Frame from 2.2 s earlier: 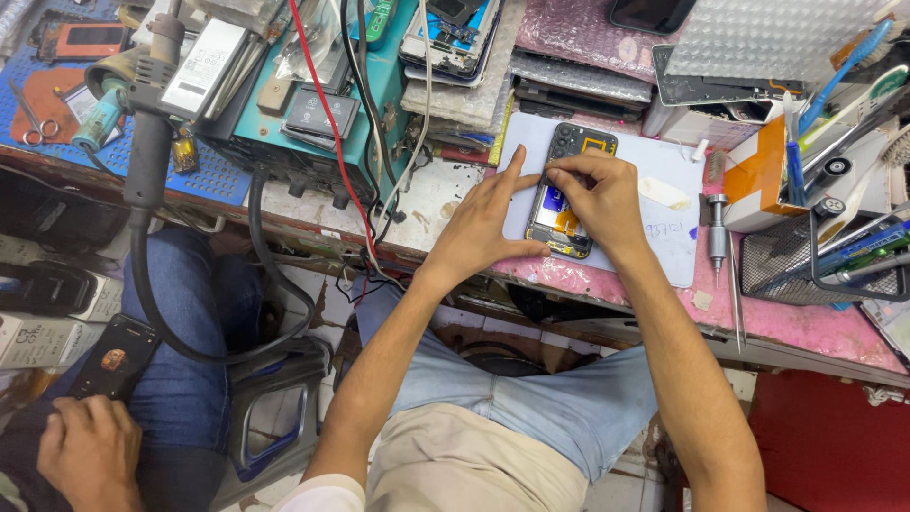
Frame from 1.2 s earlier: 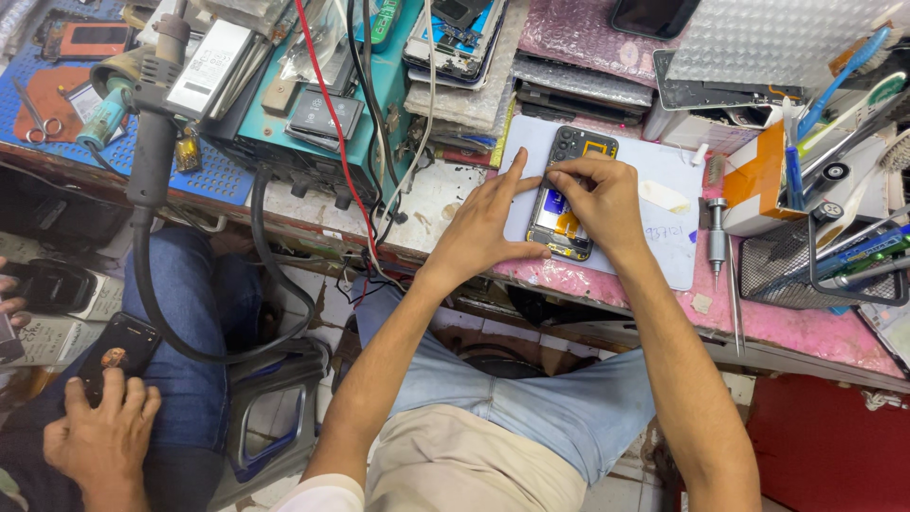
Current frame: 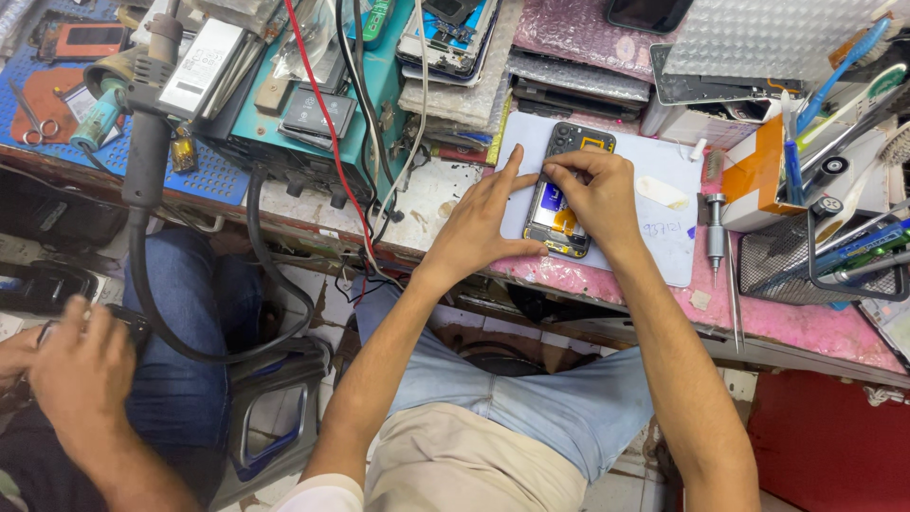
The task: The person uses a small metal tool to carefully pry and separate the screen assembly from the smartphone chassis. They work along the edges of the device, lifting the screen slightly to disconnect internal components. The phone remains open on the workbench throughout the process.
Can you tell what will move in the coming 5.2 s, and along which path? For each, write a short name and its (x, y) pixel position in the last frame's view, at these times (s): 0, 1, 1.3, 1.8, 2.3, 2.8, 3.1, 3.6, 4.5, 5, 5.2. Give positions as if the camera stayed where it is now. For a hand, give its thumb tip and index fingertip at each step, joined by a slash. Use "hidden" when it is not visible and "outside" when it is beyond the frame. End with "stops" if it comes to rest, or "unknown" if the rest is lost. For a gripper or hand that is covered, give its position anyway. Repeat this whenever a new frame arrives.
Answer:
small thin metal pry blade: (543, 174) (539, 180) (541, 178) (538, 182) (557, 167) (559, 167) (561, 166) (599, 158) (587, 140) (568, 149) (555, 168)
left hand: (543, 257)/(516, 146) (543, 256)/(514, 143) (543, 256)/(514, 144) (543, 258)/(513, 145) (545, 266)/(540, 176) (544, 259)/(534, 180) (547, 257)/(539, 201) (547, 259)/(545, 196) (546, 248)/(547, 162) (539, 248)/(540, 175) (526, 246)/(516, 174)
right hand: (551, 167)/(551, 160) (547, 177)/(543, 169) (548, 174)/(548, 164) (545, 178)/(544, 168) (569, 155)/(564, 154) (571, 155)/(564, 153) (571, 156)/(567, 149) (613, 139)/(599, 140) (591, 148)/(596, 140) (575, 157)/(578, 139) (563, 170)/(561, 160)

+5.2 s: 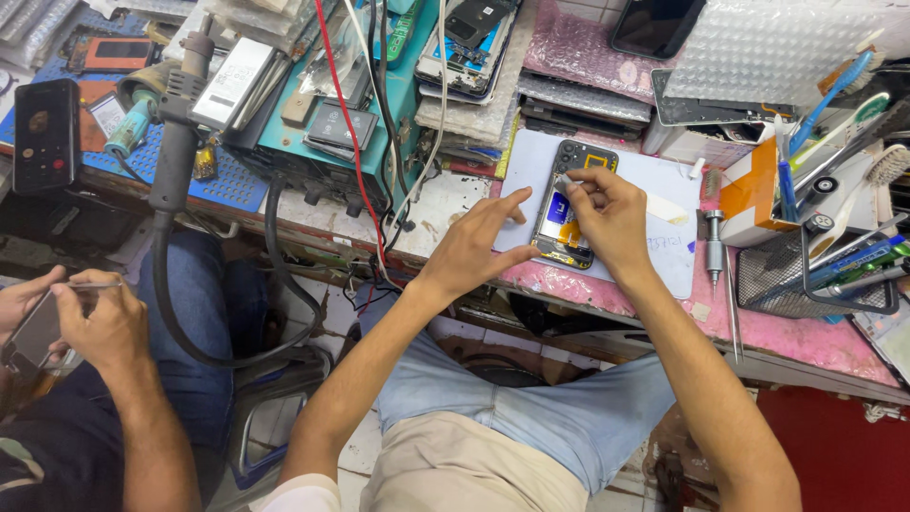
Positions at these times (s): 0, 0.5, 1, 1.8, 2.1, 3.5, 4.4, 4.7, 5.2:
small thin metal pry blade: (564, 183) (552, 199) (549, 199) (550, 206) (550, 204) (573, 182) (550, 204) stops
left hand: (536, 256)/(529, 187) (541, 266)/(519, 168) (542, 266)/(520, 171) (543, 264)/(523, 169) (544, 264)/(525, 168) (549, 268)/(543, 184) (542, 259)/(531, 213) (544, 262)/(535, 188) (545, 261)/(536, 184)
right hand: (572, 185)/(570, 176) (562, 196)/(557, 189) (560, 196)/(555, 190) (561, 201)/(554, 192) (561, 197)/(555, 188) (584, 180)/(576, 173) (559, 202)/(555, 193) stops

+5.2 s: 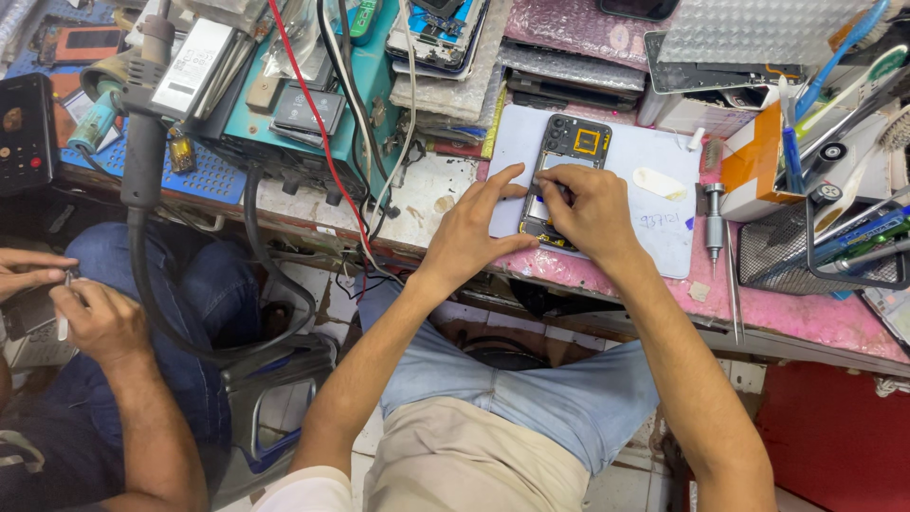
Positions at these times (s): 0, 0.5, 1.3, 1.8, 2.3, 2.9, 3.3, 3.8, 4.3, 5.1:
small thin metal pry blade: (536, 188) (535, 186) (535, 190) (535, 190) (537, 184) (534, 188) (531, 196) (526, 204) stops
right hand: (544, 184)/(541, 177) (546, 182)/(541, 176) (545, 186)/(540, 179) (545, 186)/(540, 179) (547, 179)/(542, 173) (544, 184)/(541, 176) (540, 193)/(540, 184) (533, 211)/(531, 200) (533, 213)/(531, 201) (530, 216)/(529, 208)

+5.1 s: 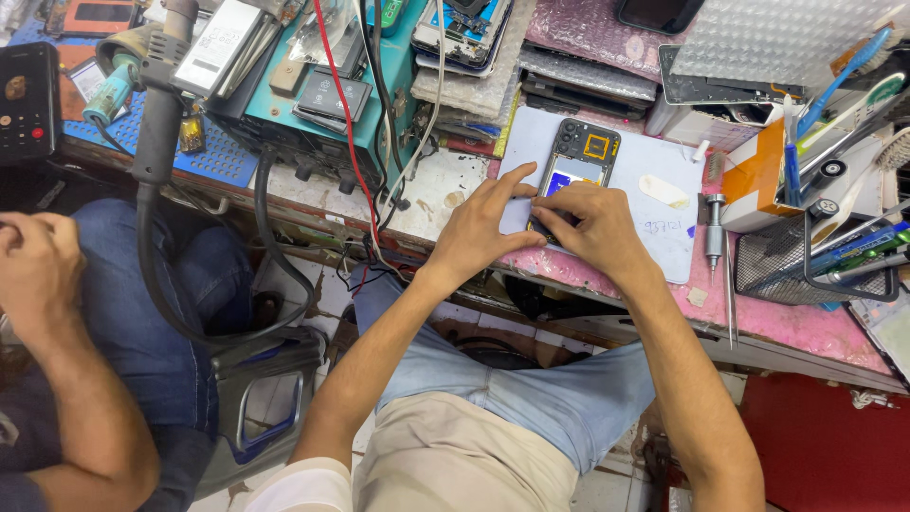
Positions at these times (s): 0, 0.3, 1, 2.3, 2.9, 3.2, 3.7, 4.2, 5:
small thin metal pry blade: (533, 206) (558, 180) (559, 177) (544, 198) (538, 200) (537, 202) (538, 199) (537, 211) (539, 203)
left hand: (542, 244)/(532, 164) (542, 232)/(527, 190) (529, 209)/(518, 200) (527, 231)/(524, 194) (540, 248)/(531, 199) (541, 248)/(530, 199) stops
right hand: (541, 213)/(540, 204) (567, 177)/(568, 171) (569, 176)/(566, 166) (554, 195)/(548, 188) (548, 201)/(550, 195) (544, 204)/(551, 200) (547, 197)/(552, 196) (546, 212)/(546, 204) (548, 200)/(546, 195)

